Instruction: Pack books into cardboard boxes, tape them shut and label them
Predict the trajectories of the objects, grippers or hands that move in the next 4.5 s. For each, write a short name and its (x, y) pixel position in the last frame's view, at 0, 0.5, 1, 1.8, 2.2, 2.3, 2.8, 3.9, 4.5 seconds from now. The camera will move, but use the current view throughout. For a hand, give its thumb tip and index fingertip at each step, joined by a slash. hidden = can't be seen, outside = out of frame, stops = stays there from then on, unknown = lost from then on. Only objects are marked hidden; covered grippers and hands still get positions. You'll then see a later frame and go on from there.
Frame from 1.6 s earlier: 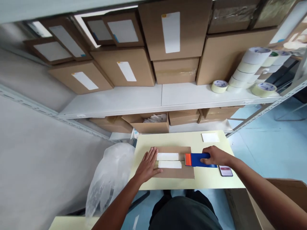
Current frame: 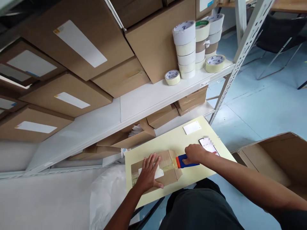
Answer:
small cardboard box with white labels: (154, 171) (155, 170) (154, 173) (145, 179) (139, 183) (139, 183) (135, 182) (115, 185) (116, 186)
orange and blue tape dispenser: (185, 153) (188, 149) (186, 147) (185, 150) (185, 150) (185, 150) (185, 154) (164, 181) (159, 211)

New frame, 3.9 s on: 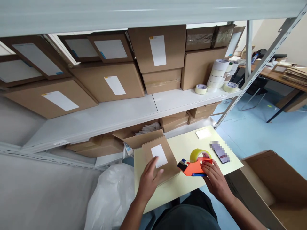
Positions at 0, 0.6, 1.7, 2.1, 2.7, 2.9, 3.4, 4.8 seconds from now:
small cardboard box with white labels: (160, 160) (168, 156) (168, 155) (168, 155) (168, 153) (167, 155) (165, 162) (172, 155)
orange and blue tape dispenser: (197, 165) (194, 193) (194, 179) (192, 181) (191, 184) (194, 185) (202, 187) (198, 185)
left hand: (160, 170)/(159, 159) (188, 168)/(188, 172) (182, 152)/(181, 154) (182, 148)/(183, 150) (186, 175)/(185, 163) (185, 171)/(182, 163) (182, 154)/(178, 155) (190, 154)/(188, 155)
right hand: (203, 175)/(198, 168) (205, 199)/(205, 198) (201, 166)/(203, 176) (199, 167)/(198, 176) (197, 169)/(195, 176) unknown

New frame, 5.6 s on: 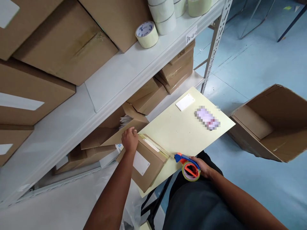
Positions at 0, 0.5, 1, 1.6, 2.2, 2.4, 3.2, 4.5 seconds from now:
small cardboard box with white labels: (143, 161) (144, 159) (144, 154) (140, 157) (146, 155) stops
orange and blue tape dispenser: (189, 166) (188, 165) (178, 148) (190, 161) (181, 147) (173, 141) (190, 161) (185, 140)
left hand: (136, 132)/(135, 130) (167, 154)/(169, 146) (149, 132)/(151, 131) (163, 154)/(166, 145) (159, 132)/(161, 133) (152, 126)/(154, 127) (132, 129)/(134, 128) (130, 131)/(133, 130)
right hand: (189, 156)/(186, 161) (190, 155)/(187, 161) (182, 140)/(179, 145) (190, 150)/(187, 154) (183, 138)/(180, 143) (176, 132)/(173, 137) (187, 149)/(187, 156) (185, 137)/(188, 139)

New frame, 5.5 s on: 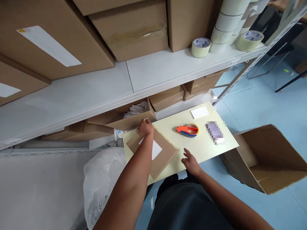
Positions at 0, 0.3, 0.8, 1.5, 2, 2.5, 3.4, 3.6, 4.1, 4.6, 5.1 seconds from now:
orange and blue tape dispenser: (188, 131) (188, 131) (188, 131) (188, 131) (188, 131) (188, 131) (188, 131) (188, 131) (187, 132) (190, 105) (164, 62)
left hand: (146, 121)/(148, 120) (145, 122)/(143, 119) (143, 131)/(143, 132) (120, 174)/(120, 165) (121, 167)/(120, 157) (121, 168)/(121, 158) (122, 169)/(122, 160) (123, 169)/(121, 161) (126, 169)/(121, 161) (124, 165)/(124, 163) (125, 166)/(125, 164)
right hand: (181, 157)/(182, 146) (170, 159)/(171, 150) (167, 150)/(169, 147) (171, 167)/(169, 148) (163, 160)/(167, 144) (158, 161)/(166, 145) (159, 163)/(168, 146) (161, 162)/(168, 146) (186, 141)/(184, 134) (193, 117)/(193, 112) (172, 64)/(167, 55)

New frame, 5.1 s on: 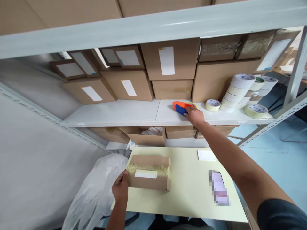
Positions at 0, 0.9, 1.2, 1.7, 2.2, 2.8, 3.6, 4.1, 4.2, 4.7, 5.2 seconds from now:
white shipping label: (207, 155) (207, 155) (209, 154) (207, 153) (205, 157) (190, 149) (192, 155) (189, 159) (189, 156) (176, 167) (147, 174)
left hand: (125, 172)/(126, 172) (204, 162)/(206, 158) (205, 156)/(208, 154) (206, 151)/(207, 150) (206, 152)/(204, 154) (189, 145)/(189, 149) (190, 147)/(190, 148) (186, 155)/(186, 153) (186, 154)/(185, 152) (166, 167)/(170, 169) (119, 191)/(127, 187)
right hand: (185, 113)/(184, 107) (216, 155)/(214, 149) (219, 158)/(218, 150) (220, 160)/(219, 150) (215, 155)/(217, 151) (200, 154)/(199, 149) (203, 150)/(202, 145) (200, 148)/(201, 144) (201, 148)/(202, 144) (200, 149)/(200, 146) (151, 180)/(152, 188)

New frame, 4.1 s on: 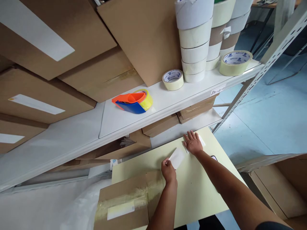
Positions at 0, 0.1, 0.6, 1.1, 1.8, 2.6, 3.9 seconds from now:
white shipping label: (176, 158) (172, 158) (130, 223) outside outside outside outside
left hand: (167, 160)/(168, 156) (163, 164)/(162, 159) outside outside outside outside outside
right hand: (184, 141)/(184, 135) (184, 141)/(185, 134) (179, 150)/(179, 143) outside outside outside (42, 195)/(56, 183)

